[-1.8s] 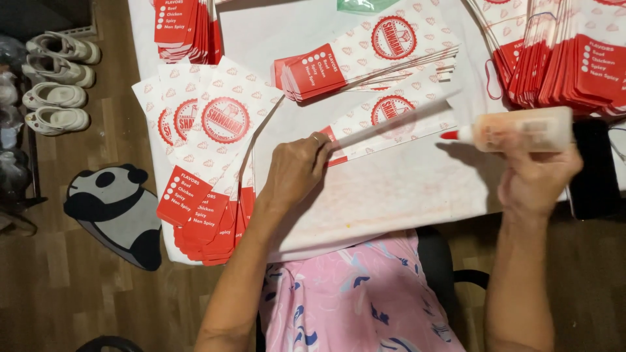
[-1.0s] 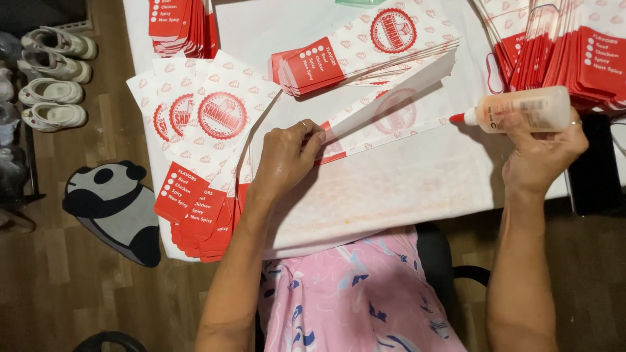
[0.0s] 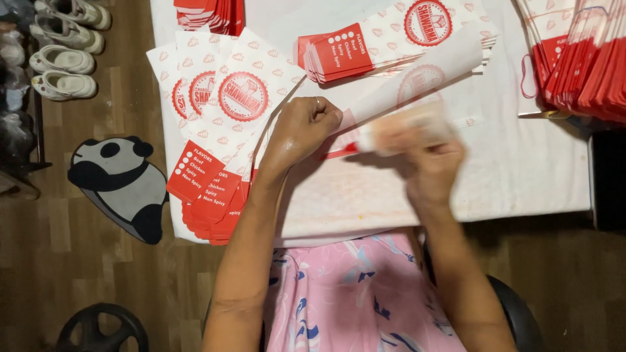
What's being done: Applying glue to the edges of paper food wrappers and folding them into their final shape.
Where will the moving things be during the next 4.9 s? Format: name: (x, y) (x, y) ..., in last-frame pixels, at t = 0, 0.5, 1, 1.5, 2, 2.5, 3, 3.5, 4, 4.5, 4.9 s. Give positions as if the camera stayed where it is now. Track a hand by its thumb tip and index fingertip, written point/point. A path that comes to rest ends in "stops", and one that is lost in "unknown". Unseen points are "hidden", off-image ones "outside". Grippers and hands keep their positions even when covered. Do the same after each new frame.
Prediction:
glue bottle with red tip: (403, 132) (538, 139) (536, 147) (536, 147) (536, 147) (536, 147) (536, 147) (536, 147) (526, 138) (572, 149) (482, 153)
red and white shawarma wrapper: (403, 100) (405, 112) (401, 112) (396, 132) (387, 145) (381, 144) (389, 169) (238, 116) (232, 119) stops
red and white shawarma wrapper: (403, 34) (403, 34) (403, 34) (403, 34) (403, 34) (403, 34) (403, 34) (398, 48) (399, 125) (402, 137) (408, 135)
left hand: (334, 118)/(337, 123) (367, 155)/(359, 133) (383, 172)/(373, 139) (372, 183)/(366, 152) (354, 171)/(345, 151) (345, 209)/(299, 155) (386, 244)/(399, 186) (214, 142)/(193, 124) (358, 161)/(352, 143) (360, 166)/(359, 156) (349, 140)/(344, 146)
right hand: (402, 133)/(413, 131) (541, 129)/(560, 120) (384, 185)/(404, 131) (356, 188)/(363, 132) (400, 152)/(415, 104) (402, 150)/(416, 104) (478, 101)/(473, 73) (413, 72)/(405, 58) (536, 128)/(548, 108) (559, 150)/(581, 137) (472, 156)/(493, 150)

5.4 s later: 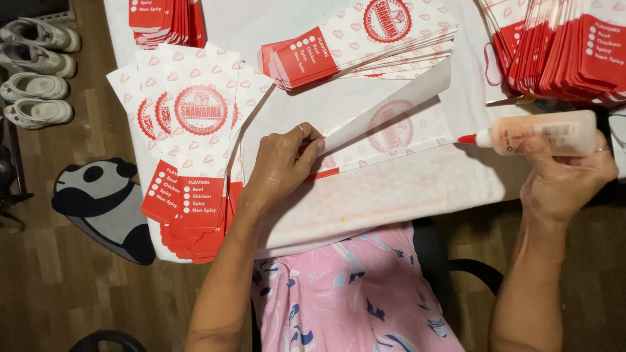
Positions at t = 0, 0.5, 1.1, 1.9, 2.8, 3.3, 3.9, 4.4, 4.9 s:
glue bottle with red tip: (535, 134) (465, 141) (331, 169) (433, 172) (379, 163) (458, 140) (511, 137) (510, 142) (510, 142)
red and white shawarma wrapper: (377, 132) (371, 126) (367, 124) (364, 136) (359, 134) (365, 138) (351, 147) stops
left hand: (318, 142)/(315, 150) (312, 138)/(310, 149) (310, 135)/(314, 140) (357, 197)/(353, 159) (355, 195)/(352, 161) (352, 195)/(350, 162) (373, 211)/(327, 151) (373, 224)/(338, 162) (376, 231)/(339, 163)
right hand: (527, 130)/(563, 126) (459, 142)/(482, 134) (326, 179)/(342, 167) (449, 163)/(439, 140) (391, 141)/(367, 127) (479, 117)/(449, 107) (509, 121)/(511, 120) (393, 159)/(400, 121) (393, 158)/(409, 111)

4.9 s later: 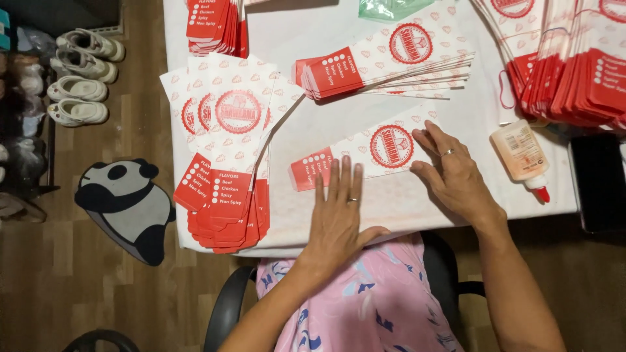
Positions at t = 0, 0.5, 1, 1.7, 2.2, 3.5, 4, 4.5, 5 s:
glue bottle with red tip: (520, 156) (520, 156) (520, 156) (559, 160) (458, 153) (383, 171) (453, 162) (472, 166) (470, 171)
red and white shawarma wrapper: (372, 154) (385, 201) (216, 136) stops
red and white shawarma wrapper: (389, 54) (392, 52) (391, 134) (395, 143) (397, 141) (394, 133) (394, 141) (389, 143) (385, 148)
left hand: (390, 235)/(360, 166) (351, 222)/(351, 192) (208, 161)/(189, 133) (358, 176)/(353, 176) (349, 159)/(345, 168) (336, 147)/(339, 152) (359, 173)/(357, 154) (375, 206)/(367, 172) (374, 208)/(367, 176)
right hand: (410, 165)/(428, 123) (432, 83)/(429, 46) (406, 147)/(395, 141) (534, 159)/(554, 149) (453, 156)/(473, 151) (379, 176)/(393, 168) (470, 159)/(456, 147) (497, 151)/(487, 132) (489, 147)/(475, 135)

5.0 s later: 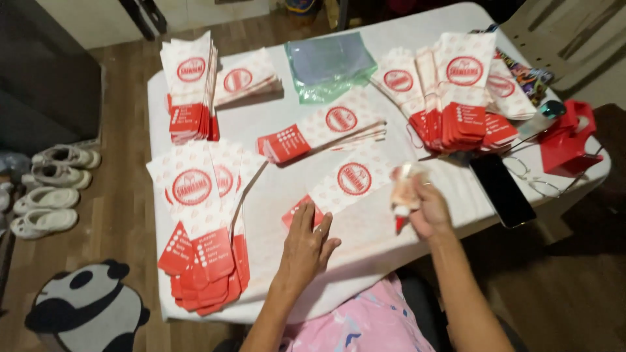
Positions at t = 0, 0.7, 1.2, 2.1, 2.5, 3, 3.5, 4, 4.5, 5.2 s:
glue bottle with red tip: (406, 194) (416, 184) (455, 175) (434, 165) (434, 165) (432, 167) (460, 169) (460, 180) (417, 186) (434, 180)
red and white shawarma wrapper: (338, 189) (330, 210) (349, 247) (212, 208) stops
red and white shawarma wrapper: (326, 128) (326, 128) (326, 128) (331, 140) (341, 183) (341, 187) (341, 190) (347, 186) stops
left hand: (340, 239)/(329, 214) (298, 260)/(287, 251) (355, 246)/(343, 232) (218, 202)/(208, 192) (331, 218)/(325, 203) (321, 220)/(317, 210) (322, 223)/(314, 209) (312, 200)/(308, 206) (310, 194)/(306, 198) (304, 194)/(305, 201)
right hand: (415, 175)/(405, 170) (420, 171)/(409, 166) (415, 158)/(423, 150) (337, 153)/(329, 145) (364, 198)/(361, 183) (419, 183)/(438, 169) (462, 169)/(462, 160) (456, 178)/(475, 179) (407, 190)/(426, 186) (429, 180)/(448, 178)

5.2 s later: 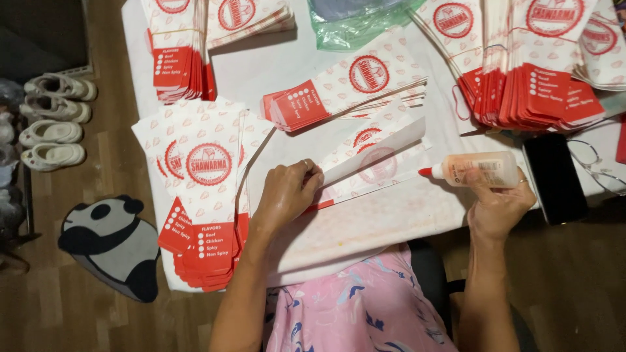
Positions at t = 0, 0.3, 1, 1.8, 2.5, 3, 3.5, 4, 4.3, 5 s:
glue bottle with red tip: (475, 170) (408, 184) (368, 185) (459, 188) (399, 190) (445, 149) (493, 153) (484, 153) (477, 148) (512, 160)
red and white shawarma wrapper: (366, 171) (362, 164) (361, 158) (360, 170) (355, 167) (357, 167) (239, 132) (220, 172) (216, 175) (216, 175)
red and white shawarma wrapper: (359, 143) (359, 143) (359, 143) (359, 143) (359, 143) (359, 143) (359, 143) (353, 163) (355, 162) (357, 171)
left hand: (316, 176)/(315, 182) (314, 173)/(314, 177) (314, 172)/(314, 175) (330, 199)/(331, 188) (333, 199)/(323, 165) (332, 203)/(320, 176) (228, 171)/(200, 161) (257, 199)/(220, 181) (343, 198)/(335, 180) (326, 189)/(328, 183)
right hand: (469, 167)/(492, 165) (404, 189)/(422, 186) (367, 188)/(379, 184) (474, 182)/(467, 167) (407, 179)/(387, 162) (464, 132)/(450, 124) (459, 137)/(473, 127) (387, 168)/(378, 146) (482, 155)/(492, 133) (503, 160)/(524, 149)

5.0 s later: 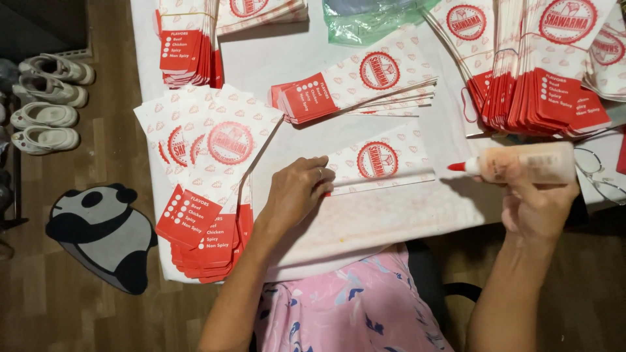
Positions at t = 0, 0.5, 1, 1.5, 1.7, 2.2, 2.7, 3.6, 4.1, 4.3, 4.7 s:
glue bottle with red tip: (520, 163) (454, 175) (491, 169) (398, 183) (359, 191) (413, 175) (422, 204) (423, 197) (467, 192) (383, 195) (441, 150)
red and white shawarma wrapper: (364, 166) (370, 164) (368, 164) (352, 160) (347, 158) (341, 165) (354, 171) (350, 169) stops
left hand: (329, 184)/(332, 178) (320, 164)/(319, 168) (322, 167)/(319, 172) (317, 160)/(316, 165) (316, 160)/(317, 164) (324, 186)/(327, 176) (327, 201)/(337, 194) (327, 200)/(327, 198) (311, 207)/(334, 196) (327, 208)/(339, 197) (324, 207)/(338, 197)
right hand: (510, 163)/(532, 153) (437, 172)/(459, 168) (480, 164)/(504, 163) (386, 189)/(404, 183) (349, 199)/(366, 191) (419, 180)/(420, 165) (438, 194)/(425, 175) (435, 183)/(413, 171) (485, 182)/(469, 164) (401, 177)/(379, 163) (460, 139)/(440, 125)

